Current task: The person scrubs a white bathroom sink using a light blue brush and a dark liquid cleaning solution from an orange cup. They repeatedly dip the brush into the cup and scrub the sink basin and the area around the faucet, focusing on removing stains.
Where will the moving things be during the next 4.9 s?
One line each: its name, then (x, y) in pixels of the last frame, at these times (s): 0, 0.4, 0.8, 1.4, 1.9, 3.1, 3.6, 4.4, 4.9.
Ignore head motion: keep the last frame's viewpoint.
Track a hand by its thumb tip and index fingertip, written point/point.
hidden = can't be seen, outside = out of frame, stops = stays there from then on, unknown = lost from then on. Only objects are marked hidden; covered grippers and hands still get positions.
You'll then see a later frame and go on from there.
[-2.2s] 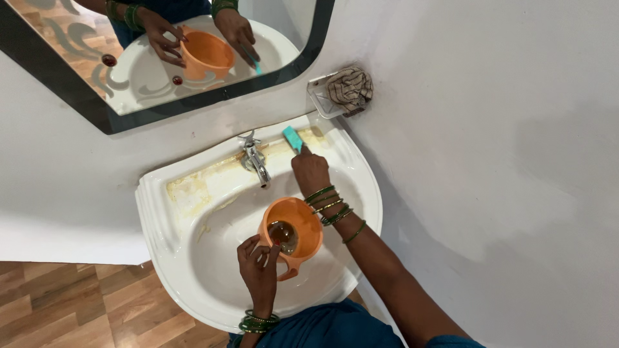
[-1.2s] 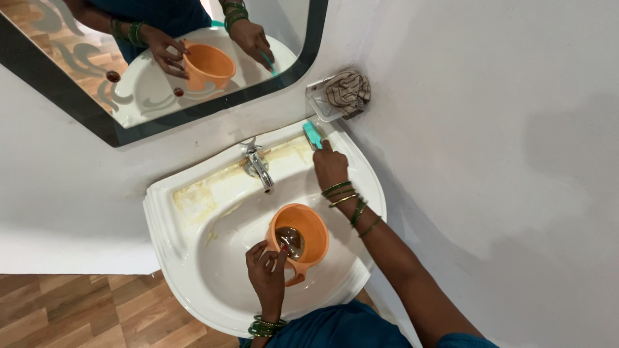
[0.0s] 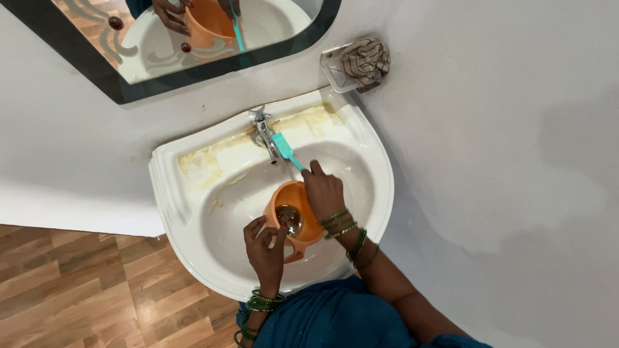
light blue scrub brush: (292, 159) (289, 151) (333, 143) (319, 138) (338, 124) (321, 133) (292, 152) (310, 133) (290, 155)
right hand: (310, 180)/(308, 176) (306, 174)/(303, 165) (343, 166)/(343, 157) (331, 161)/(328, 151) (350, 139)/(350, 141) (331, 157)/(331, 148) (306, 181)/(304, 170) (320, 157)/(320, 148) (307, 184)/(307, 174)

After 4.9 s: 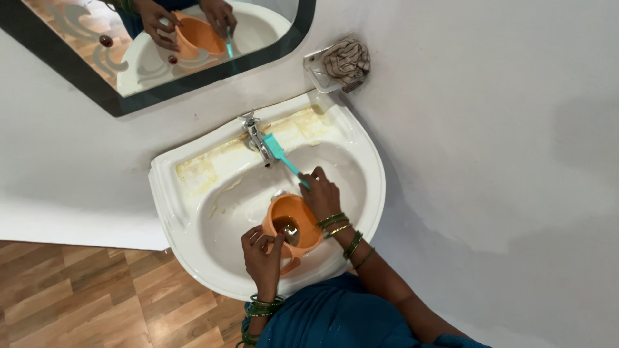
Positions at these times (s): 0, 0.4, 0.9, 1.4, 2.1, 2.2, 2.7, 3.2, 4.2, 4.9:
light blue scrub brush: (283, 159) (287, 170) (287, 172) (338, 149) (326, 154) (338, 153) (318, 153) (333, 128) (322, 124) (321, 123)
left hand: (283, 234)/(278, 243) (282, 236)/(276, 243) (283, 237)/(277, 245) (284, 237)/(279, 245) (285, 236)/(279, 245) (286, 236)/(279, 246) (289, 236)/(281, 243) (289, 237)/(269, 230) (290, 239)/(283, 247) (285, 240)/(280, 249)
right hand: (301, 186)/(300, 177) (301, 193)/(302, 186) (295, 195)/(299, 187) (348, 173)/(350, 167) (335, 184)/(335, 172) (346, 186)/(347, 173) (327, 182)/(325, 171) (341, 146)/(343, 146) (331, 148)/(329, 141) (332, 150)/(330, 142)

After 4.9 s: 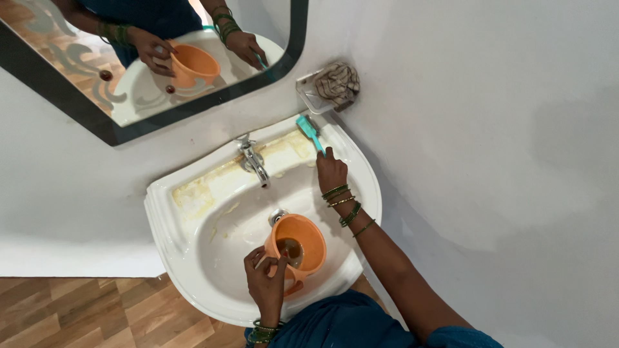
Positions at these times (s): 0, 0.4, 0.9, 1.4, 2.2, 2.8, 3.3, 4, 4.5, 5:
orange plastic cup: (296, 246) (295, 245) (296, 245) (297, 246) (297, 245) (298, 247) (296, 248) (297, 247) (294, 240) (284, 237)
light blue scrub brush: (314, 138) (279, 158) (326, 136) (281, 150) (274, 160) (307, 148) (319, 150) (323, 148) (334, 153) (315, 190)
left hand: (286, 256)/(281, 265) (286, 255)/(281, 262) (289, 254)/(283, 264) (288, 255)/(281, 262) (289, 255)/(283, 263) (290, 256)/(286, 265) (290, 257)/(284, 266) (289, 260)/(284, 268) (283, 258)/(281, 267) (270, 258)/(256, 256)
right hand: (327, 164)/(325, 156) (295, 186)/(290, 176) (334, 156)/(336, 146) (294, 175)/(292, 163) (292, 181)/(289, 171) (313, 165)/(313, 166) (327, 174)/(326, 165) (333, 174)/(333, 162) (343, 179)/(343, 168) (338, 204)/(330, 190)

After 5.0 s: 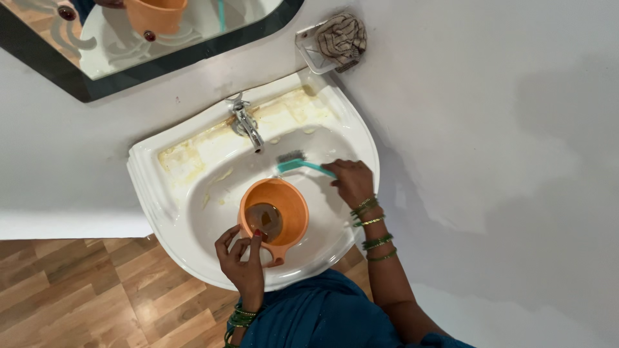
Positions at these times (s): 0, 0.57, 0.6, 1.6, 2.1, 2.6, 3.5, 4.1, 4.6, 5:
light blue scrub brush: (308, 165) (330, 136) (326, 135) (328, 146) (304, 162) (279, 172) (302, 156) (275, 164) (265, 166) (299, 151)
right hand: (332, 181)/(324, 166) (353, 142)/(345, 141) (347, 140)/(340, 138) (354, 151)/(345, 148) (324, 161)/(317, 161) (301, 165)/(293, 166) (326, 155)/(319, 154) (300, 166)/(301, 160) (292, 168)/(292, 163) (321, 156)/(322, 153)

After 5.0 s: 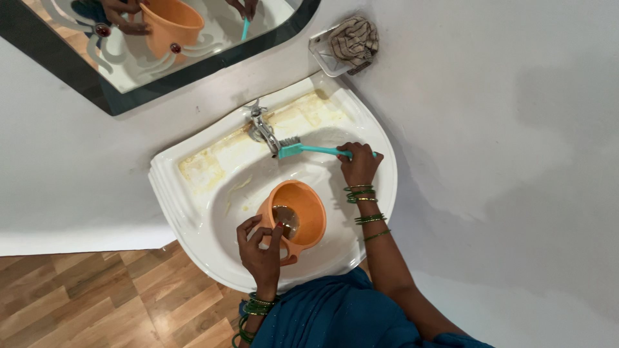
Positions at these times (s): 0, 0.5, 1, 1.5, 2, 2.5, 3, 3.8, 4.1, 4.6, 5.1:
orange plastic cup: (293, 216) (296, 218) (293, 216) (286, 232) (294, 238) (285, 243) (288, 242) (268, 241) (264, 239) (255, 234) (251, 227)
light blue scrub brush: (317, 150) (290, 170) (340, 152) (298, 178) (271, 195) (277, 186) (275, 189) (290, 184) (291, 179) (299, 171) (289, 166)
left hand: (282, 227)/(278, 235) (285, 229)/(280, 236) (280, 230)/(276, 239) (279, 250)/(279, 259) (294, 266)/(294, 271) (287, 273)/(288, 278) (288, 272)/(292, 277) (263, 269)/(262, 275) (254, 266)/(252, 271) (239, 261)/(238, 266) (235, 254)/(206, 248)
right hand: (339, 155)/(340, 152) (312, 165)/(308, 166) (365, 154)/(360, 153) (313, 171)/(314, 170) (290, 191)/(289, 185) (295, 183)/(296, 176) (287, 181)/(289, 176) (303, 181)/(307, 175) (308, 176)/(311, 169) (315, 171)/(319, 165) (311, 170)/(316, 164)

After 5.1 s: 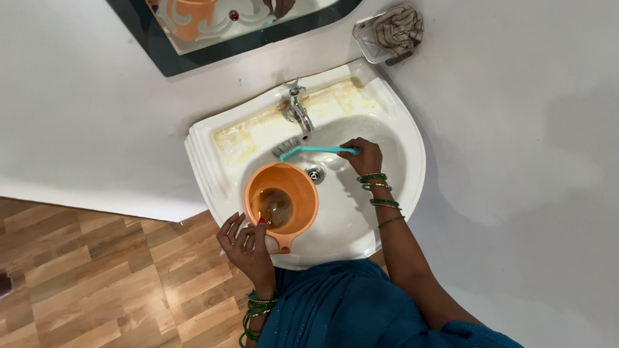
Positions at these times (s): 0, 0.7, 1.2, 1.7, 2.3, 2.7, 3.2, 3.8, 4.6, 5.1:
orange plastic cup: (281, 200) (285, 202) (285, 202) (292, 202) (295, 204) (295, 204) (295, 203) (293, 208) (287, 200) (280, 196)
light blue scrub brush: (317, 149) (326, 149) (328, 148) (335, 153) (332, 145) (312, 157) (335, 157) (261, 186) (304, 174) (331, 166)
left hand: (265, 224)/(238, 216) (268, 221)/(267, 228) (268, 221)/(266, 227) (274, 220)/(271, 226) (277, 220)/(274, 226) (277, 220)/(275, 227) (276, 220)/(273, 228) (276, 224)/(274, 233) (270, 222)/(253, 220) (264, 220)/(266, 228)
right hand: (339, 155)/(344, 149) (346, 153)/(352, 148) (350, 152)/(355, 147) (353, 155)/(355, 152) (353, 151)/(359, 146) (334, 158)/(338, 155) (352, 156)/(354, 156) (316, 191)/(321, 187) (306, 196)/(311, 195) (341, 181)/(339, 176)

